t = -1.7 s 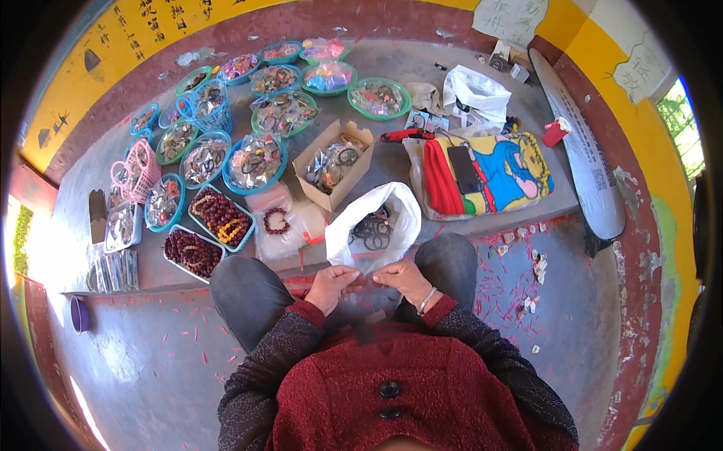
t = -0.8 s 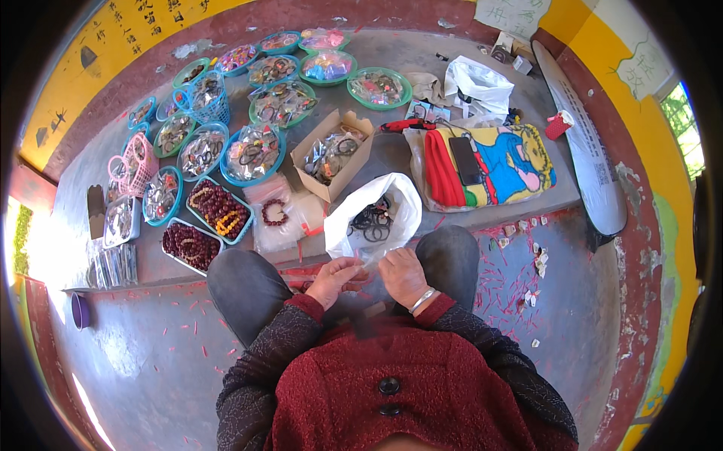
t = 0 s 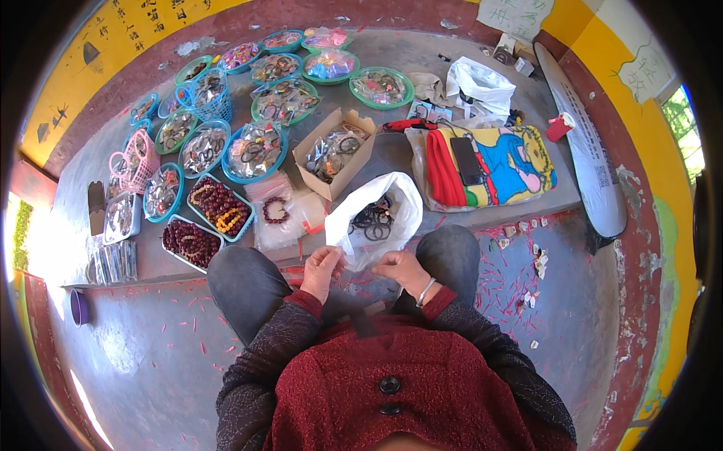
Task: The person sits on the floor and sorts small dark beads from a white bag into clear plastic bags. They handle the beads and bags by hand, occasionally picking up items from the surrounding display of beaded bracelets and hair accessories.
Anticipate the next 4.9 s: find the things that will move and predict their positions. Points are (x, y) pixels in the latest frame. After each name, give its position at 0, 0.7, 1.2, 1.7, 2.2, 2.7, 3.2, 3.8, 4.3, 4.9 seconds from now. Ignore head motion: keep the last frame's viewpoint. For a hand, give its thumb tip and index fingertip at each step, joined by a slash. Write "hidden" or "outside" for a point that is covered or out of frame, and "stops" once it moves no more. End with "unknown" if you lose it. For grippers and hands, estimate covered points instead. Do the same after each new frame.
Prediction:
small clear plastic bag: (357, 267) (361, 266) (361, 272) (366, 290) (353, 283) (355, 282) (364, 265) (367, 270) (367, 271) (358, 269)
left hand: (337, 249)/(343, 255) (350, 260)/(350, 264) (353, 268)/(348, 265) (361, 286)/(362, 287) (361, 286)/(360, 282) (355, 279)/(354, 275) (350, 260)/(352, 254) (357, 266)/(363, 258) (357, 265)/(360, 255) (344, 256)/(352, 253)
right hand: (375, 271)/(378, 272) (374, 272)/(373, 274) (374, 280)/(375, 279) (375, 294)/(375, 292) (364, 289)/(357, 280) (365, 303)/(364, 291) (385, 252)/(383, 256) (376, 268)/(366, 266) (379, 263)/(366, 262) (375, 266)/(365, 260)

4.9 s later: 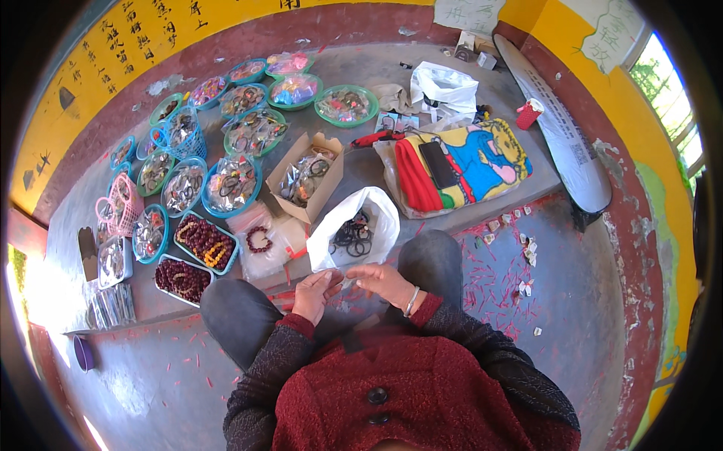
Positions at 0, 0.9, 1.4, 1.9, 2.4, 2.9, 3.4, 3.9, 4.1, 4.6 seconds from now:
black hair tie: hidden hidden hidden hidden (362, 246) (354, 276) (356, 266) (345, 284) stops
left hand: (327, 275)/(335, 271) (335, 284)/(337, 276) (321, 278)/(326, 274) (326, 280)/(330, 276) (339, 285)/(346, 282) (338, 282)/(348, 281) (335, 282)/(341, 284) (341, 289)/(347, 290) (342, 287)/(347, 285) (342, 284)/(350, 281)
right hand: (358, 281)/(348, 276) (348, 298)/(326, 279) (356, 232)/(350, 228) (360, 247)/(369, 245) (367, 242)/(368, 240) (363, 280)/(350, 265) (367, 269)/(360, 260) (353, 283)/(345, 280) (354, 281)/(348, 280) (351, 284)/(342, 277)

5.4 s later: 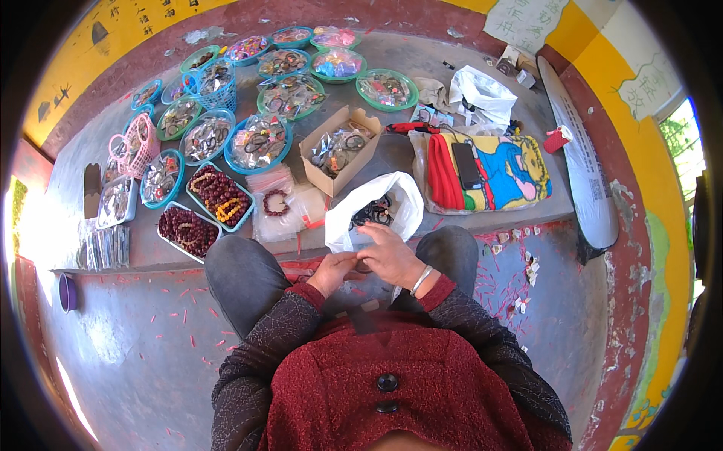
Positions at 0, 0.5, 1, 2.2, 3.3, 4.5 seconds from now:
small clear plastic bag: (360, 267) (361, 265) (363, 259) (361, 266) (367, 263) (382, 281)
black hair tie: (363, 267) (364, 269) (365, 268) hidden (369, 269) (383, 288)
right hand: (370, 260)/(361, 252) (376, 262)/(366, 257) (371, 254)/(372, 250) (365, 262)/(367, 262) (530, 266)/(534, 268) (392, 267)/(384, 264)

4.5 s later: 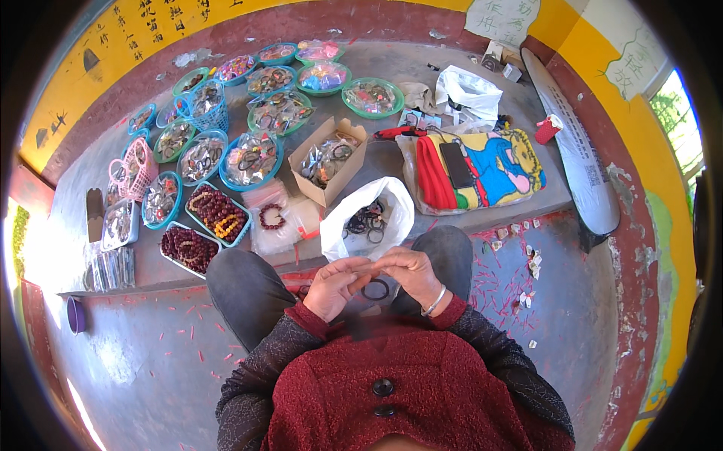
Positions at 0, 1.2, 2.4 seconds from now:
small clear plastic bag: (374, 283) (367, 277) (352, 186)
black hair tie: (375, 290) (369, 284) (350, 197)
left hand: (352, 267)/(366, 263) (349, 268)/(357, 262) (316, 263)/(321, 264)
right hand: (383, 270)/(374, 266) (379, 266)/(378, 263) (368, 172)/(362, 171)

